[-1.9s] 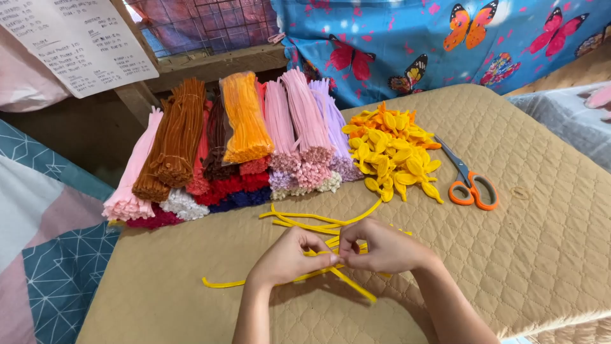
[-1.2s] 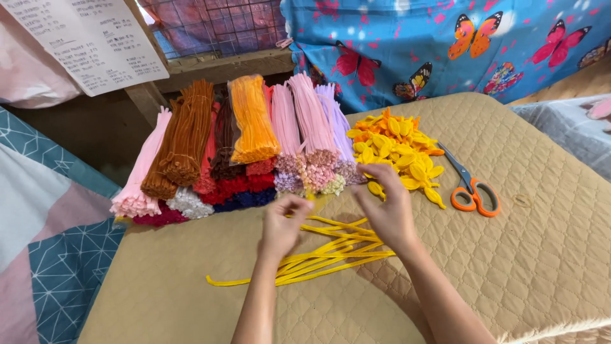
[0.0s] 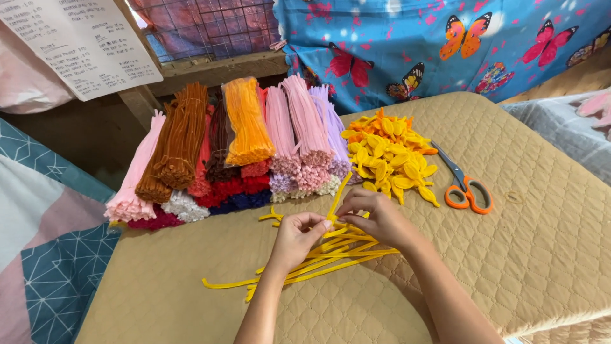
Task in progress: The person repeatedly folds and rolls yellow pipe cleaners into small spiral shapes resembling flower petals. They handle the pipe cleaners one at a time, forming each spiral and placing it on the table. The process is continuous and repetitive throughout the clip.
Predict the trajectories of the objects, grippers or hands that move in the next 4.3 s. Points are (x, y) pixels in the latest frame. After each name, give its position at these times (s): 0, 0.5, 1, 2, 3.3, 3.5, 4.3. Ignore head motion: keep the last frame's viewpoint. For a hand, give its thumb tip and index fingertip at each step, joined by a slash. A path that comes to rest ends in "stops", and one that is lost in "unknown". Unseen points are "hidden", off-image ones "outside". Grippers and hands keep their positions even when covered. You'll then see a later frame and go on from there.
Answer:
right hand: (340, 217)/(335, 218) (339, 218)/(335, 216) (339, 220)/(335, 218) (338, 206)/(335, 208) (333, 215)/(330, 213) (331, 213)/(327, 212) (328, 207)/(329, 212)

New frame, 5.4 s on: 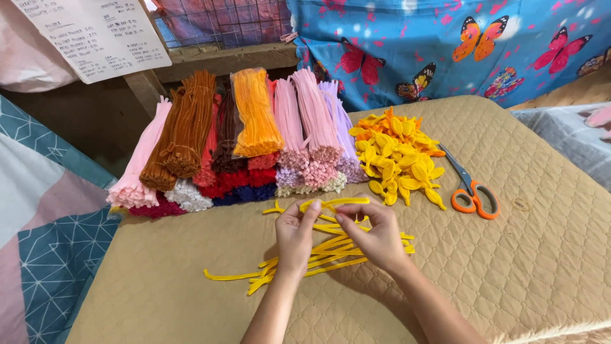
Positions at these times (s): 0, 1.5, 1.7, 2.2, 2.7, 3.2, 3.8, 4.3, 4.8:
yellow pipe cleaner: (323, 204) (329, 216) (336, 219) (330, 216) (337, 214) (337, 211) (331, 230) (344, 215) (349, 215)
left hand: (320, 203)/(323, 207) (328, 210)/(323, 228) (336, 217)/(333, 225) (330, 213)/(332, 222) (338, 214)/(339, 222) (338, 214)/(343, 209) (280, 193)/(281, 188) (324, 212)/(321, 212) (343, 225)/(343, 226)
right hand: (337, 219)/(337, 211) (342, 223)/(339, 215) (343, 217)/(346, 229) (343, 218)/(336, 211) (343, 212)/(347, 221) (342, 216)/(340, 222) (338, 224)/(342, 230) (349, 209)/(352, 213) (358, 207)/(356, 212)

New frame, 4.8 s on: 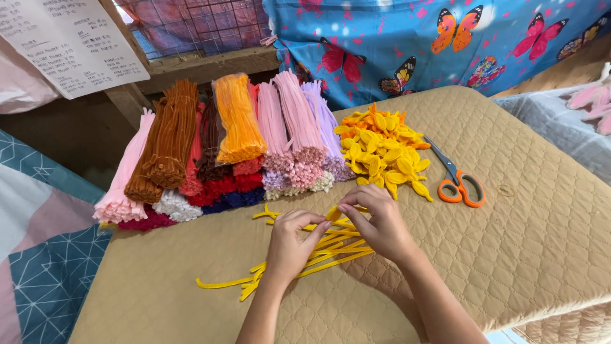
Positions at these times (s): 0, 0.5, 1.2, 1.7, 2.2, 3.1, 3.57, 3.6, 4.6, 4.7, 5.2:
yellow pipe cleaner: (334, 214) (330, 217) (318, 204) (317, 203) (302, 211) (304, 210) (303, 212) (306, 212) (305, 213) (309, 215) (303, 212)
left hand: (329, 225)/(329, 225) (325, 232)/(324, 232) (318, 215)/(317, 223) (321, 212)/(326, 210) (314, 208)/(319, 219) (320, 209)/(321, 215) (315, 210)/(318, 220) stops
right hand: (342, 205)/(340, 210) (347, 201)/(340, 202) (326, 216)/(326, 217) (327, 215)/(327, 213) (321, 221)/(323, 211) (327, 214)/(324, 213) (323, 216)/(322, 221) (324, 217)/(323, 224) (327, 215)/(325, 223) (328, 215)/(327, 225) (328, 221)/(323, 212)

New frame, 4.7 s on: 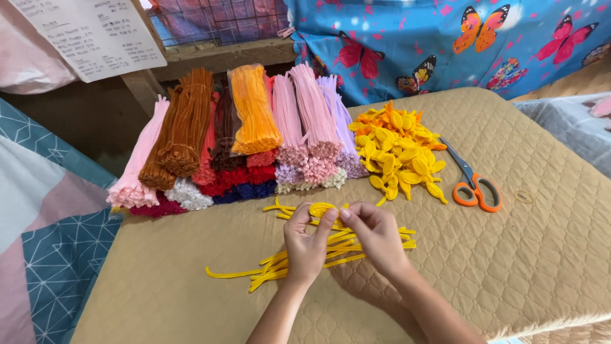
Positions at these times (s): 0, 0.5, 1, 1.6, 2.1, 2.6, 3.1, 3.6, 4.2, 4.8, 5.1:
left hand: (336, 209)/(336, 218) (331, 208)/(331, 220) (336, 210)/(337, 220) (335, 206)/(335, 217) (330, 205)/(331, 213) (330, 205)/(330, 213) (330, 205)/(330, 214) (330, 206)/(330, 216) (327, 207)/(328, 214) (337, 212)/(331, 221) (343, 221)/(329, 198)
right hand: (342, 211)/(340, 222) (342, 217)/(339, 208) (342, 218)/(345, 227) (341, 210)/(341, 226) (340, 217)/(339, 206) (333, 221)/(342, 204) (334, 222)/(342, 205) (344, 218)/(344, 226) (344, 220)/(341, 226) (336, 230)/(334, 226) (336, 230)/(335, 230)

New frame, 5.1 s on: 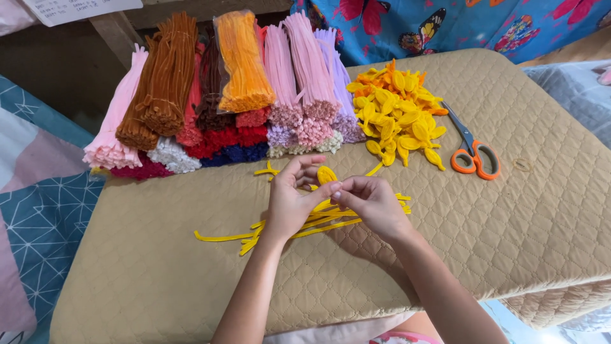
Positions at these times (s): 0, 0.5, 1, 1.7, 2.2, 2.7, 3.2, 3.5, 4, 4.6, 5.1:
yellow pipe cleaner: hidden hidden (339, 186) (329, 183) (333, 164) (324, 179) (323, 187) (325, 179) (301, 178) (315, 161) (330, 190)
left hand: (339, 185)/(326, 161) (312, 162)/(321, 163) (278, 154)/(281, 146) (258, 150)/(260, 141) (276, 150)/(296, 148) (253, 150)/(259, 138) (248, 151)/(247, 135) (248, 150)/(250, 135) (199, 152)/(203, 138) (249, 152)/(256, 141) (319, 165)/(323, 162)
right hand: (331, 195)/(331, 194) (330, 196)/(329, 195) (358, 148)/(355, 139) (327, 191)/(327, 189) (337, 170)/(335, 174) (334, 187)/(334, 190) (332, 196)/(334, 198) (333, 188)/(333, 187) (339, 193)/(335, 190) (397, 127)/(391, 133) (331, 168)/(332, 160)

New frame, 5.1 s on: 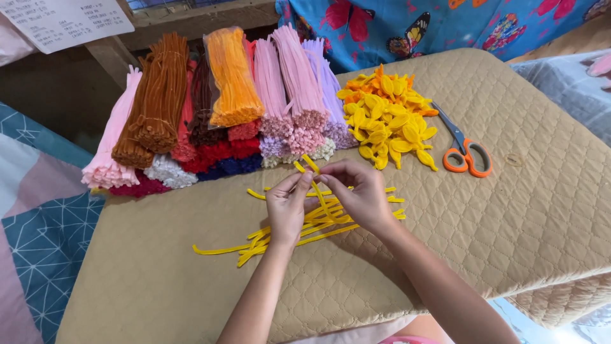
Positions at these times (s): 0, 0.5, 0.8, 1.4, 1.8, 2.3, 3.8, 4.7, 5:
yellow pipe cleaner: (321, 199) (321, 195) (298, 181) (275, 177) (267, 183) (302, 197) (337, 167) (334, 188) (342, 180)
left hand: (310, 174)/(313, 170) (316, 175)/(321, 172) (276, 166)/(285, 164) (240, 170)/(247, 162) (231, 170)/(238, 162) (296, 169)/(301, 168) (316, 172)/(318, 167) (318, 182)/(319, 183) (319, 186)/(319, 183)
right hand: (321, 177)/(321, 169) (320, 183)/(316, 177) (312, 194)/(315, 173) (313, 190)/(312, 179) (305, 197)/(304, 197) (309, 220)/(302, 214) (323, 171)/(324, 166) (323, 185)/(322, 182) (330, 182)/(328, 178)

